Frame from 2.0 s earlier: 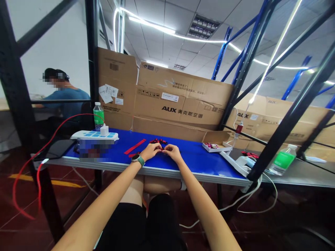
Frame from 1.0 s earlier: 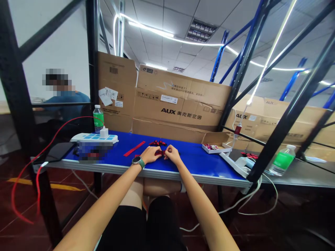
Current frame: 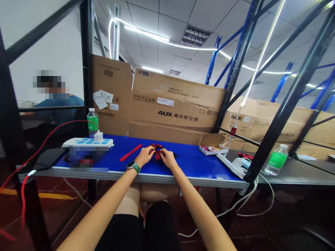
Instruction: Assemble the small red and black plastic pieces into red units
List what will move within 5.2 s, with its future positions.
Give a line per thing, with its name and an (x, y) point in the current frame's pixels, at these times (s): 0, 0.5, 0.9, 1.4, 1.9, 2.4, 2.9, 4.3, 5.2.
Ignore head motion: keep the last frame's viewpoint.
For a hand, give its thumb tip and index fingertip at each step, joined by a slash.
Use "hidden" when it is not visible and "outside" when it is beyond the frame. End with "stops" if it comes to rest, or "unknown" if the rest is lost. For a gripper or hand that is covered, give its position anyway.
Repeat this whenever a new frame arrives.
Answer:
left hand: (155, 151)/(156, 151) (156, 154)/(158, 154) (157, 156)/(158, 156) (156, 154)/(158, 155) (156, 155)/(159, 155) (161, 158)/(159, 156) (159, 156)/(155, 152) (156, 150)/(155, 148) (158, 155)/(157, 153)
right hand: (160, 154)/(158, 153) (159, 156)/(159, 159) (159, 156)/(160, 159) (158, 156)/(159, 155) (161, 151)/(163, 149) (160, 152)/(165, 150) (160, 151)/(163, 146) (158, 152)/(156, 151) (158, 154)/(158, 154)

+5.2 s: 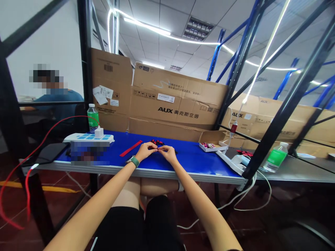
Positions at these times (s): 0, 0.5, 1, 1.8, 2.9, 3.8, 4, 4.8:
red ribbon strip (second bow): (131, 149) (131, 149) (131, 149) (131, 149) (131, 149) (132, 150) (134, 154) (144, 156)
left hand: (158, 151)/(157, 149) (158, 152)/(158, 149) (159, 148)/(160, 148) (158, 151)/(158, 150) (158, 150)/(157, 149) (142, 148)/(140, 148) (142, 149)/(141, 148) (156, 154)/(159, 157)
right hand: (159, 150)/(158, 150) (159, 151)/(159, 151) (160, 149)/(163, 150) (161, 149)/(163, 151) (164, 146)/(164, 146) (163, 154)/(161, 153) (161, 153)/(157, 151) (171, 151)/(173, 149)

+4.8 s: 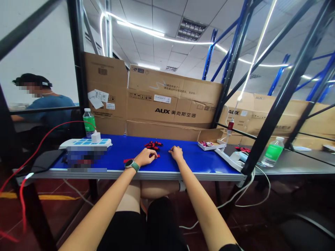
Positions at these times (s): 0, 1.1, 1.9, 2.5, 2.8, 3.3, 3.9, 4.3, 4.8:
red ribbon strip (second bow): (142, 158) (158, 157) (158, 155) (158, 150) (157, 150) (158, 150) (158, 152) (157, 153) (156, 154)
left hand: (155, 156)/(158, 158) (156, 156)/(161, 154) (144, 146)/(145, 144) (152, 150)/(152, 149) (153, 150)/(152, 150) (154, 152)/(155, 151) (155, 153)/(157, 154) (154, 151)/(155, 150) (154, 150)/(154, 150)
right hand: (170, 151)/(172, 149) (172, 146)/(172, 144) (154, 155)/(151, 154) (157, 151)/(156, 153) (157, 152)/(157, 154) (156, 150)/(155, 148) (160, 149)/(160, 149) (159, 149)/(158, 149) (156, 151)/(155, 151)

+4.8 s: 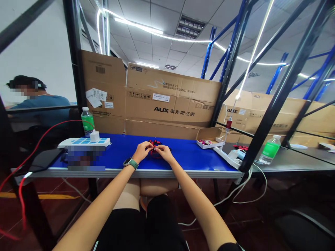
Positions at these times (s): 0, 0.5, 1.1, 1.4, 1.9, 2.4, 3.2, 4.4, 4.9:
red ribbon strip (second bow): (155, 153) (154, 155) (157, 155) (152, 146) (149, 153) (142, 155) (149, 151) (152, 151) (152, 151)
small black plastic piece: (170, 149) (170, 149) (170, 149) (170, 149) (170, 149) (166, 149) (159, 148) hidden hidden
left hand: (153, 148)/(153, 149) (152, 148)/(153, 148) (153, 149)/(154, 147) (148, 146)/(149, 148) (140, 148)/(144, 146) (150, 152)/(152, 154) (153, 150)/(154, 149) (154, 152)/(154, 149) (155, 155)/(155, 151)
right hand: (155, 149)/(154, 149) (154, 149)/(154, 146) (157, 146)/(157, 142) (155, 150)/(155, 146) (158, 153)/(153, 151) (167, 151)/(165, 150) (160, 147)/(159, 145) (156, 151)/(155, 152) (157, 152)/(158, 152)

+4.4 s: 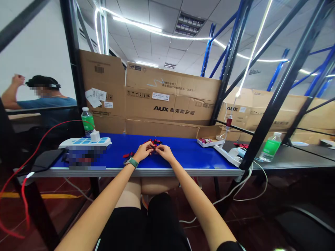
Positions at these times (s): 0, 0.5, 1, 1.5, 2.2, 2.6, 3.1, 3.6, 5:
red ribbon strip (second bow): (152, 150) (152, 151) (159, 151) (154, 149) (155, 151) (155, 152) (154, 153) (156, 151) (154, 146)
right hand: (156, 150)/(156, 151) (158, 151)/(158, 151) (169, 145)/(169, 143) (157, 148)/(155, 147) (157, 150)/(155, 151) (158, 151)/(156, 153) (157, 148)/(155, 147) (160, 146)/(161, 146) (156, 148)/(156, 149)

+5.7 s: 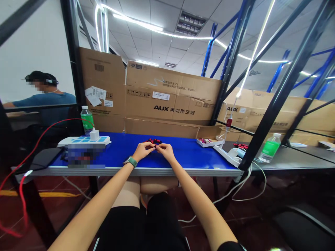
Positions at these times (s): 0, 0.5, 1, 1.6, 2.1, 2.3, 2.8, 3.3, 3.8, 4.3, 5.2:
left hand: (155, 149)/(155, 147) (155, 149)/(155, 148) (156, 149)/(156, 147) (152, 145)/(156, 147) (154, 149)/(154, 149) (152, 147)/(153, 147) (157, 151)/(154, 146) (151, 146)/(151, 146) (150, 144)/(150, 144) (144, 147)/(145, 146) (148, 148)/(151, 146)

